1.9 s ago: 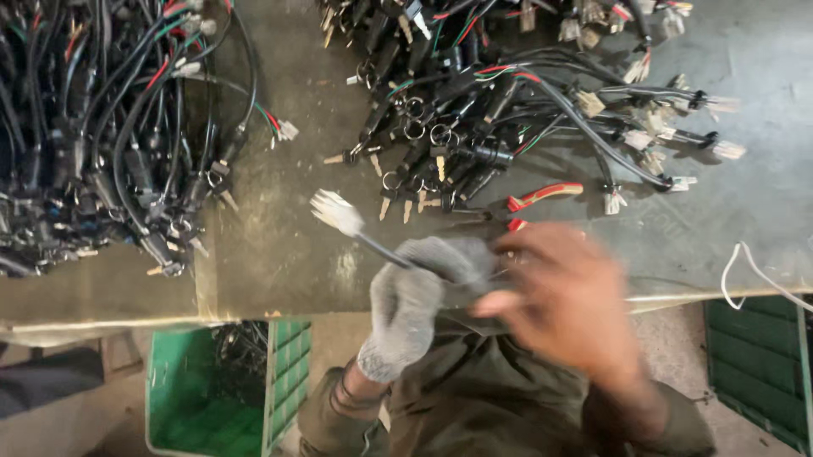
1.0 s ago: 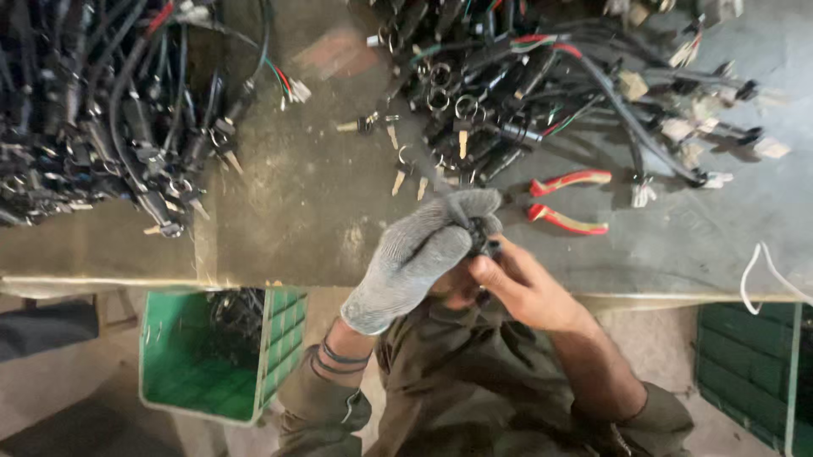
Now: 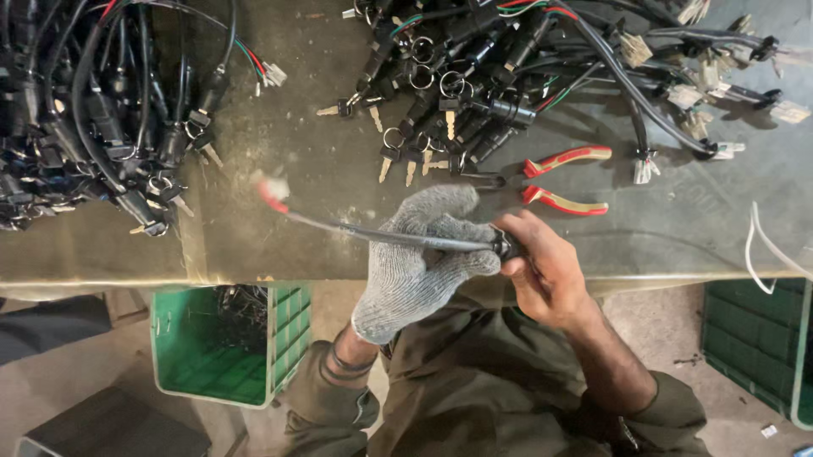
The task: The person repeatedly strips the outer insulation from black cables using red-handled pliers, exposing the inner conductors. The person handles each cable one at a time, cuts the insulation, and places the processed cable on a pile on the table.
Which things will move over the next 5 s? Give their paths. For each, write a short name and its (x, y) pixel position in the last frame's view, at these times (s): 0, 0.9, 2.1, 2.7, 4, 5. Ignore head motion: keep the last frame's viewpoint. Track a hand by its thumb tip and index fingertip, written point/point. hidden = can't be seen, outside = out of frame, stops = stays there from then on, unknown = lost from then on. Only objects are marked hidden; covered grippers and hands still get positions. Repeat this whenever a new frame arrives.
red-handled pliers: (530, 182) (530, 182) (522, 245) (560, 167) stops
black cable with key switch: (419, 241) (400, 178) (450, 183) (409, 206) (406, 266) hidden
left hand: (498, 263)/(481, 224) (408, 226)/(430, 210) (441, 233)/(478, 210) (460, 251)/(470, 221) (467, 284)/(447, 260) (415, 244)/(419, 219)
right hand: (503, 256)/(502, 223) (526, 232)/(557, 161) (489, 225)/(538, 231) (468, 287)/(510, 204) (481, 271)/(491, 235) (704, 26)/outside

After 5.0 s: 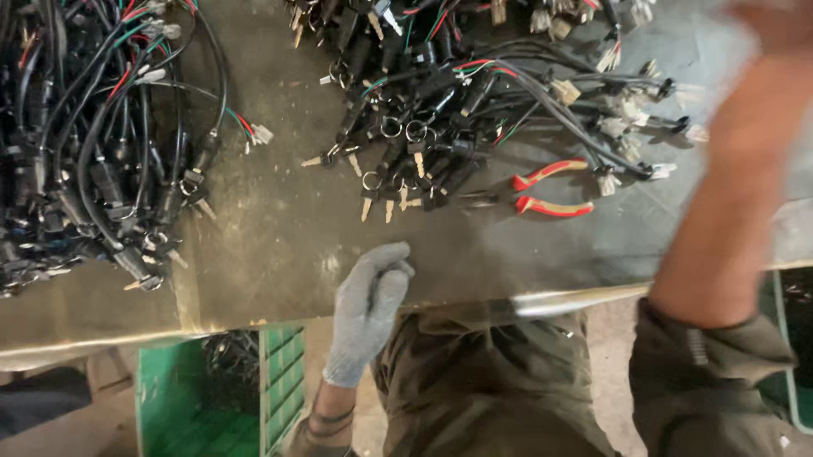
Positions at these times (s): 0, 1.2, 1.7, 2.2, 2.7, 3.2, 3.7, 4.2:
black cable with key switch: hidden (516, 234) (448, 301) (477, 284) (559, 264) (399, 313) (407, 297) (407, 238)
left hand: (400, 277)/(402, 253) (479, 300)/(481, 272) (414, 290)/(429, 259) (483, 323)/(462, 265) (467, 317)/(488, 303) (459, 283)/(440, 266) (474, 293)/(457, 271) (475, 288)/(467, 257)
right hand: (617, 72)/(654, 17) (541, 210)/(508, 212) (446, 314)/(441, 292) (492, 307)/(484, 275) (713, 194)/(717, 199) (483, 278)/(480, 248) (482, 285)/(474, 252) (481, 280)/(475, 283)

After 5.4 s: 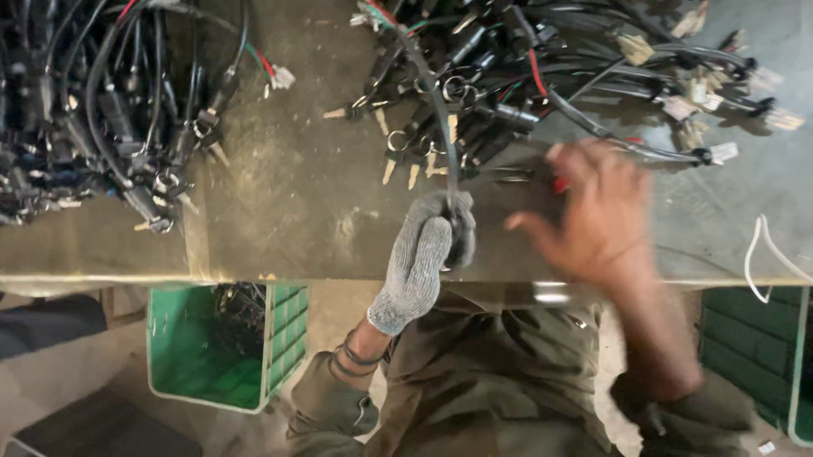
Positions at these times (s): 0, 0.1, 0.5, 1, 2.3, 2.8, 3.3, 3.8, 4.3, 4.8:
red-handled pliers: (559, 180) (562, 173) (566, 229) (519, 239) (520, 267) (502, 218) (535, 188) stops
black cable with key switch: (448, 146) (472, 151) (535, 188) (545, 208) (540, 243) (474, 168) (237, 72) stops
black cable with key switch: (567, 110) (567, 110) (567, 110) (567, 110) (567, 110) (567, 110) (599, 84) (518, 249) (530, 298) (495, 259)
left hand: (448, 228)/(465, 206) (448, 235)/(464, 218) (469, 259)/(488, 237) (477, 285)/(482, 215) (495, 306)/(491, 225) (418, 241)/(385, 175) (412, 198)/(381, 141) (493, 293)/(502, 285) (479, 239)/(493, 225) (459, 231)/(479, 206)
right hand: (509, 230)/(550, 168) (539, 211)/(577, 157) (534, 250)/(552, 230) (480, 231)/(519, 222) (487, 255)/(499, 228) (490, 230)/(510, 198) (589, 112)/(573, 84) (541, 221)/(516, 192) (512, 306)/(501, 290) (508, 265)/(498, 261)

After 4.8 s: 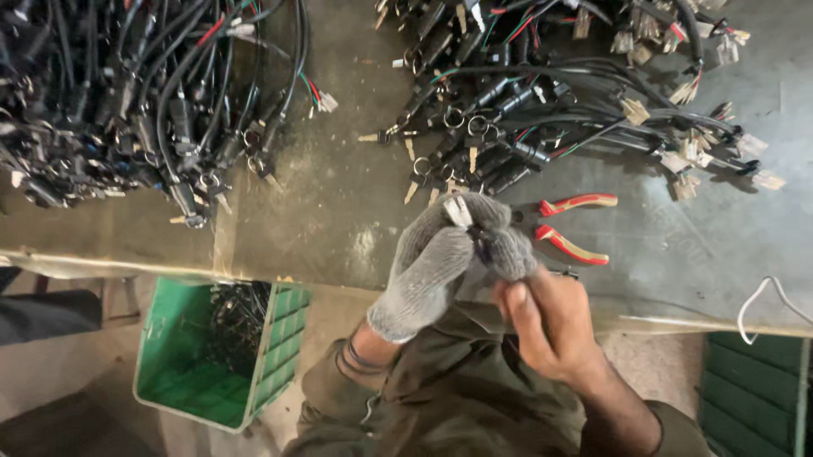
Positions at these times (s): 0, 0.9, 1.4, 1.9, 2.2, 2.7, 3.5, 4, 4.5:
black cable with key switch: (508, 267) (622, 319) (432, 266) (445, 300) (440, 293) (435, 280) (457, 262) (443, 319) (488, 187)
left hand: (472, 250)/(492, 230) (549, 338)/(547, 304) (494, 273)/(489, 246) (506, 291)/(502, 272) (507, 287)/(498, 265) (502, 287)/(496, 267) (509, 298)/(518, 265) (489, 328)/(499, 306) (492, 272)/(496, 218)
right hand: (514, 292)/(504, 287) outside (501, 285)/(512, 244) (527, 281)/(529, 248) (520, 288)/(520, 255) (509, 290)/(514, 259) (513, 284)/(498, 284) (503, 330)/(483, 332) (512, 275)/(528, 235)

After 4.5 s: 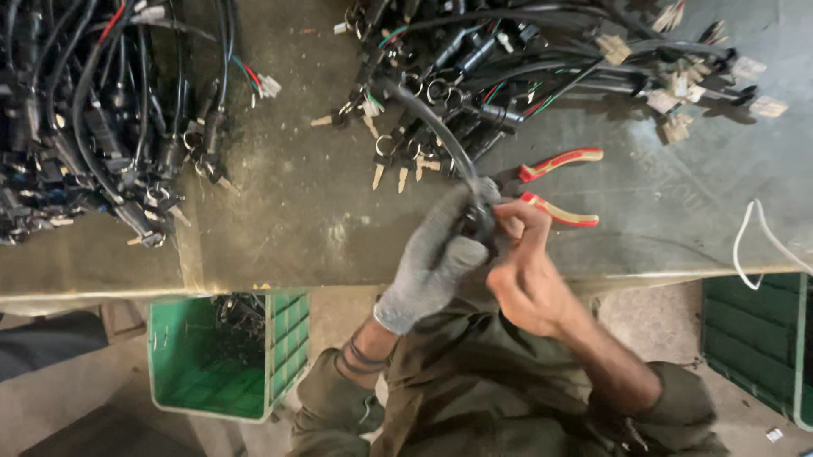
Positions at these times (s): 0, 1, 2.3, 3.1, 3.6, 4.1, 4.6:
red-handled pliers: (526, 187) (519, 263) (512, 253) (498, 225) (552, 198) stops
black cable with key switch: (460, 159) (522, 212) (524, 198) (515, 174) (238, 121) stops
black cable with key switch: hidden hidden hidden hidden hidden (516, 204) (400, 281)
left hand: (475, 250)/(474, 190) (460, 292)/(454, 238) (469, 263)/(459, 215) (455, 257)/(428, 189) (356, 189)/(315, 135) (456, 257)/(468, 230) (463, 220)/(479, 198)
right hand: (499, 248)/(511, 202) (493, 257)/(499, 223) (504, 261)/(518, 238) (482, 230)/(510, 203) (506, 35)/outside (591, 126)/(582, 126) (457, 305)/(450, 309)

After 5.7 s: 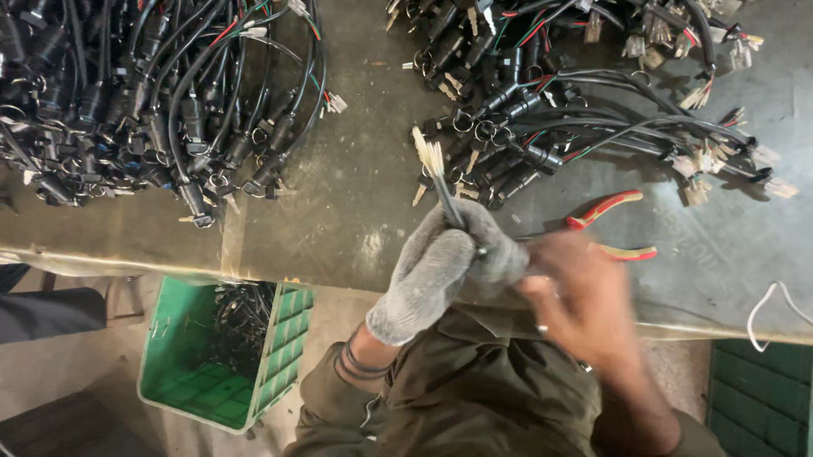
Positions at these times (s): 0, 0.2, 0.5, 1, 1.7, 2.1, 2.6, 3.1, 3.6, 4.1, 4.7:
black cable with key switch: (476, 244) (562, 267) (624, 308) (488, 191) (444, 280) (446, 220) (495, 186) (484, 197) (485, 196) (473, 208) (514, 186)
left hand: (454, 249)/(473, 246) (530, 282)/(565, 279) (581, 351)/(591, 340) (490, 244)/(504, 219) (521, 291)/(504, 258) (510, 281)/(494, 242) (512, 280)/(506, 232) (511, 299)/(509, 245) (514, 291)/(501, 242) (517, 301)/(517, 262) (515, 273)/(516, 237)
right hand: (513, 265)/(523, 257) (607, 267)/(575, 246) (764, 286)/(710, 238) (512, 259)/(501, 232) (524, 275)/(520, 244) (511, 282)/(515, 248) (516, 265)/(502, 264) (514, 281)/(493, 280) (515, 275)/(494, 273) (520, 284)/(490, 271) (521, 287)/(540, 257)

